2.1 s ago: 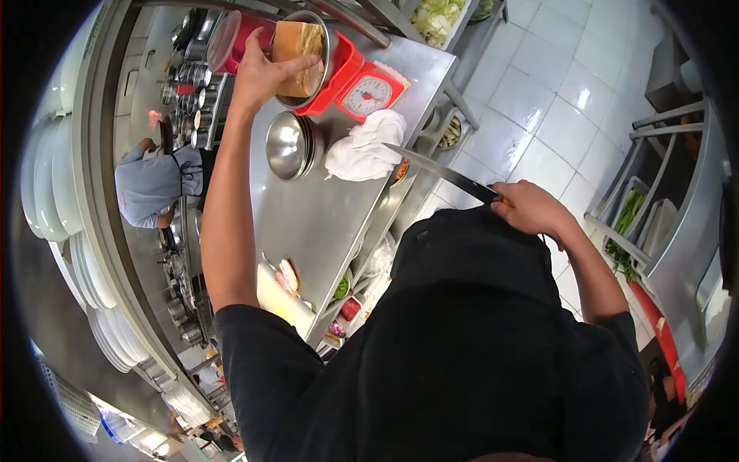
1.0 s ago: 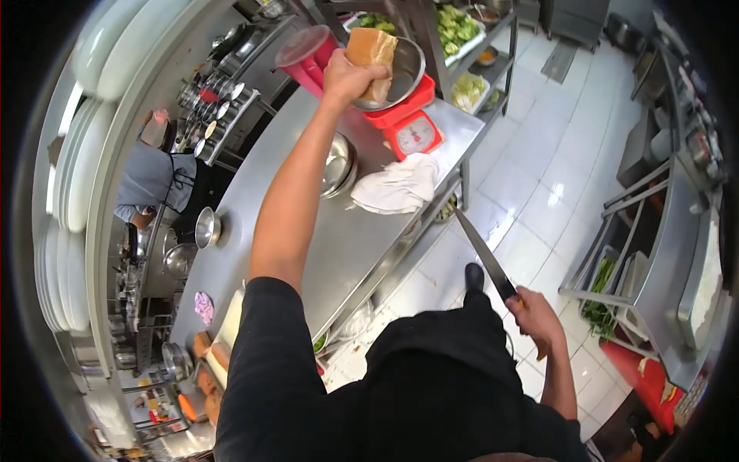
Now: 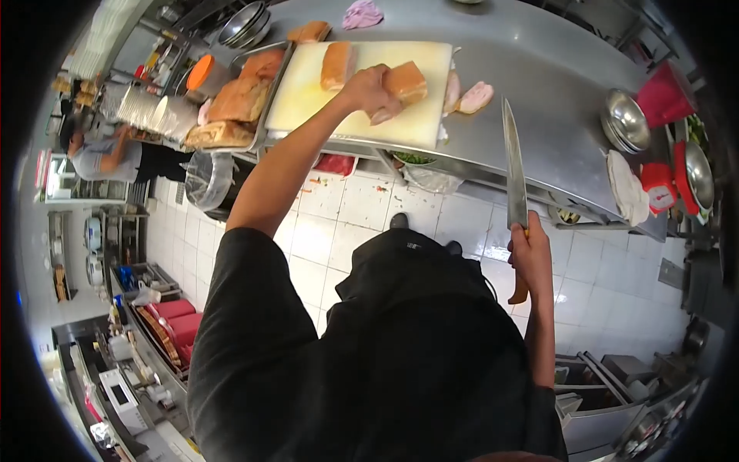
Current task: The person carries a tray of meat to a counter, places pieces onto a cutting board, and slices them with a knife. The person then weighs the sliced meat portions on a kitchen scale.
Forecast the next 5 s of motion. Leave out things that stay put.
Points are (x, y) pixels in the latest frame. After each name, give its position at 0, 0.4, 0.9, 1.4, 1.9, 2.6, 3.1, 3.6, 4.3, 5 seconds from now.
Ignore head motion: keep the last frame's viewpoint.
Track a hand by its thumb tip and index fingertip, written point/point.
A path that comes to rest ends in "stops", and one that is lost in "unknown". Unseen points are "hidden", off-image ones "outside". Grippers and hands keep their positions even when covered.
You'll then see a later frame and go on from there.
large knife with yellow handle: (516, 202) (466, 191) (441, 190) (447, 175) (398, 95) (400, 100) (398, 98) (398, 102) (410, 113) (412, 111)
thick pork belly block: (400, 89) (381, 94) (387, 87) (391, 97) (389, 96) (392, 95) (390, 94) (391, 94) (389, 94) (374, 102)
left hand: (398, 106)/(388, 79) (356, 99)/(360, 68) (399, 113)/(375, 79) (378, 111)/(379, 80) (381, 90)/(380, 82) (390, 86)/(389, 84) (390, 85)/(388, 84) (393, 89)/(390, 88) (394, 87)/(391, 88) (445, 67)/(458, 62)
right hand: (517, 225)/(517, 227) (465, 205)/(467, 206) (436, 211)/(443, 210) (448, 192)/(456, 184) (397, 109)/(409, 100) (398, 109)/(410, 105) (395, 104)/(409, 102) (392, 116)/(406, 116) (405, 125)/(417, 122) (404, 131)/(412, 129)

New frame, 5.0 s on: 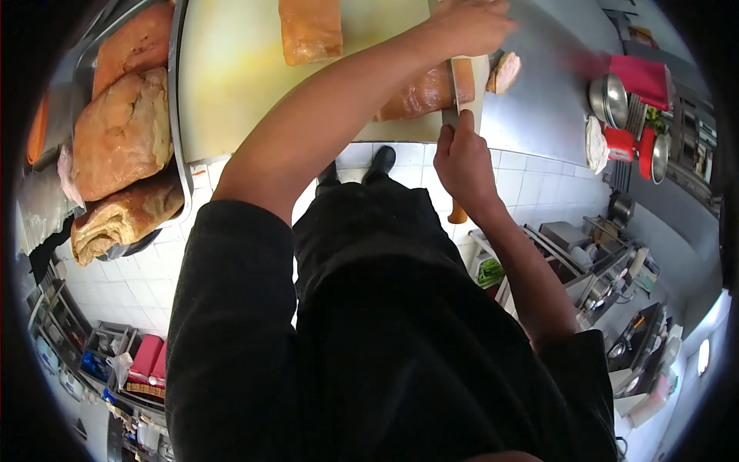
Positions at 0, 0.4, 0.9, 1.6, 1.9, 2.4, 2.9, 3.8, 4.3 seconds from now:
large knife with yellow handle: (453, 102) (445, 106) (441, 104) (514, 227) (541, 214) (573, 230) (568, 235) (560, 234) (565, 224)
thick pork belly block: (416, 96) (416, 96) (430, 88) (392, 23) stops
small pork belly chunk: (464, 81) (464, 81) (464, 81) (462, 75) (475, 78) (674, 166) (663, 157) (646, 145) (668, 148)
left hand: (488, 35)/(500, 28) (476, 17)/(501, 4) (436, 95)/(458, 42) (490, 93)/(440, 44) (482, 83)/(471, 54) (673, 167)/(678, 153) (641, 141)/(651, 131) (654, 152)/(664, 136) (660, 147)/(664, 134)
right hand: (446, 133)/(455, 131) (437, 134)/(450, 127) (446, 134)/(449, 124) (515, 255)/(518, 250) (539, 237)/(538, 236) (567, 245)/(566, 245) (564, 247)/(561, 247) (555, 249)/(551, 249) (559, 243)/(555, 239)

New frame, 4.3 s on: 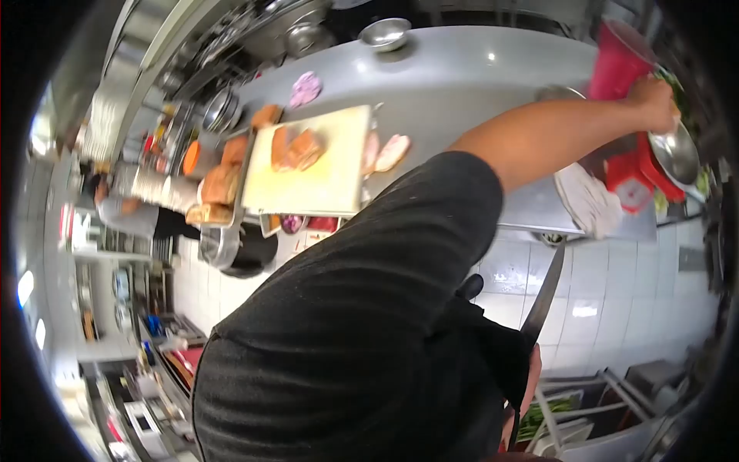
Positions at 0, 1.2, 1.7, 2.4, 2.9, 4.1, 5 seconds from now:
large knife with yellow handle: (537, 318) (380, 253) (395, 261) (539, 305) (567, 337) (567, 337) (348, 201)
thick pork belly block: (305, 149) (305, 149) (313, 144) (639, 105) (666, 149) (668, 151) (325, 168)
small pork belly chunk: (672, 113) hidden (290, 109) stops
left hand: (667, 126)/(663, 103) (300, 109)/(306, 86) (307, 161)/(330, 133) (643, 122)/(650, 89) (670, 161)/(673, 131) (655, 149)/(679, 152) (320, 184)/(319, 163)
right hand: (522, 345)/(522, 341) (366, 279)/(368, 284) (381, 281)/(387, 285) (522, 333)/(524, 335) (550, 357)/(548, 360) (551, 355)/(547, 358) (347, 224)/(356, 217)

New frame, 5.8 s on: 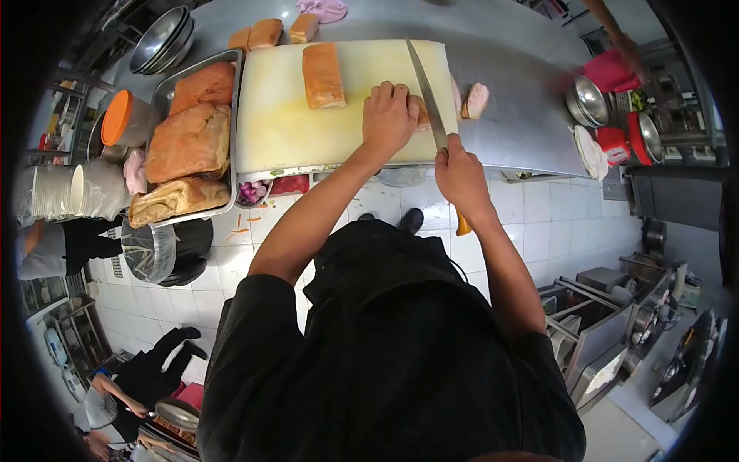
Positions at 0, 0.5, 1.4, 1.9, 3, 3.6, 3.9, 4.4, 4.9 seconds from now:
large knife with yellow handle: (439, 133) (453, 160) (445, 170) (477, 112) (482, 113) (489, 144) (525, 190) (591, 229) (609, 255)
thick pork belly block: (416, 113) (419, 112) (412, 113) hidden (402, 122) (404, 114) (429, 87) (639, 125) (638, 131)
thin pork slice with rind: hidden hidden (422, 112) (474, 95) (482, 102) (470, 89) stops
left hand: (413, 99)/(404, 97) (410, 100)/(406, 97) (408, 100)/(406, 96) (447, 88)/(443, 75) (482, 102)/(485, 97) (402, 133)/(393, 90) (426, 102)/(433, 79) (641, 131)/(637, 112) (637, 134)/(637, 121)
right hand: (443, 153)/(448, 148) (461, 182)/(467, 180) (447, 188)/(454, 184) (480, 132)/(487, 125) (485, 135)/(491, 128) (486, 155)/(486, 156) (519, 197)/(517, 199) (581, 238)/(580, 240) (603, 258)/(600, 260)

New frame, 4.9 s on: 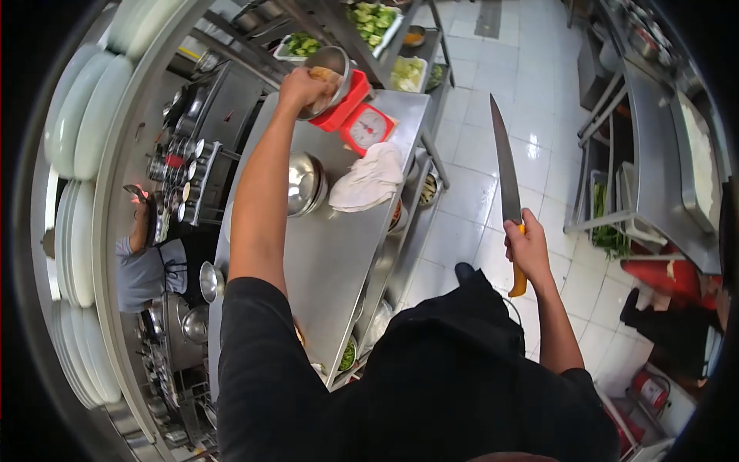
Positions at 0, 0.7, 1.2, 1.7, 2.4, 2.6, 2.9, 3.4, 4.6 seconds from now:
large knife with yellow handle: (510, 199) (493, 182) (477, 171) (316, 351) (298, 397) (298, 397) (298, 397) (293, 390) (295, 368)
thick pork belly block: (322, 85) (325, 88) (259, 112) (272, 371) (284, 380) stops
left hand: (327, 89)/(314, 77) (332, 90)/(307, 67) (255, 111)/(260, 100) (261, 368)/(264, 359) (278, 379)/(276, 376) stops
right hand: (507, 222)/(510, 223) (493, 203)/(495, 206) (476, 196)/(477, 198) (329, 360)/(327, 354) (311, 406)/(309, 398) (311, 407)/(310, 398) (311, 409)/(310, 400) (305, 400)/(304, 394) (308, 377)/(307, 368)

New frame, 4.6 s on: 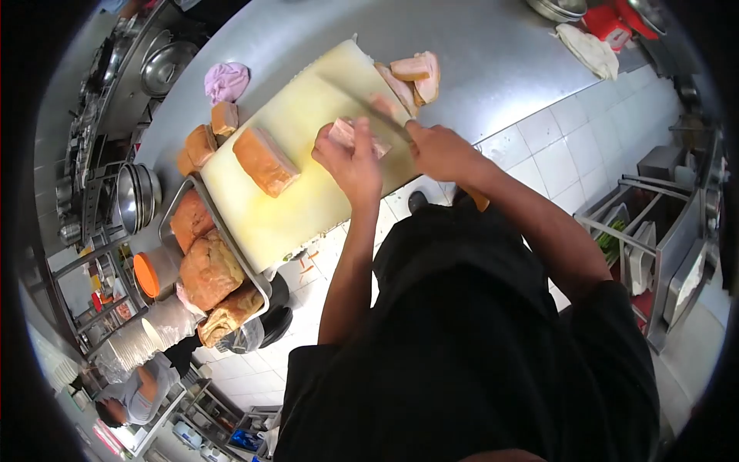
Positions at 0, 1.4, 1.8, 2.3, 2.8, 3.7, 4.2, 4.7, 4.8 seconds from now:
large knife with yellow handle: (395, 125) (671, 157) (667, 164) (664, 153) (671, 146) (493, 140) (487, 163) (511, 141) (541, 136)
thick pork belly block: (356, 139) hidden (630, 1) (635, 6) hidden (147, 168) (181, 168) (172, 179) (172, 179)
thin pink pork slice: (385, 106) hidden hidden hidden (405, 82) stops
right hand: (414, 147)/(414, 135) (668, 170)/(663, 166) (666, 172)/(661, 167) (663, 163)/(658, 160) (665, 153)/(661, 152) (497, 175)/(495, 175) (486, 189)/(486, 191) (513, 172)/(510, 174) (539, 165)/(534, 166)

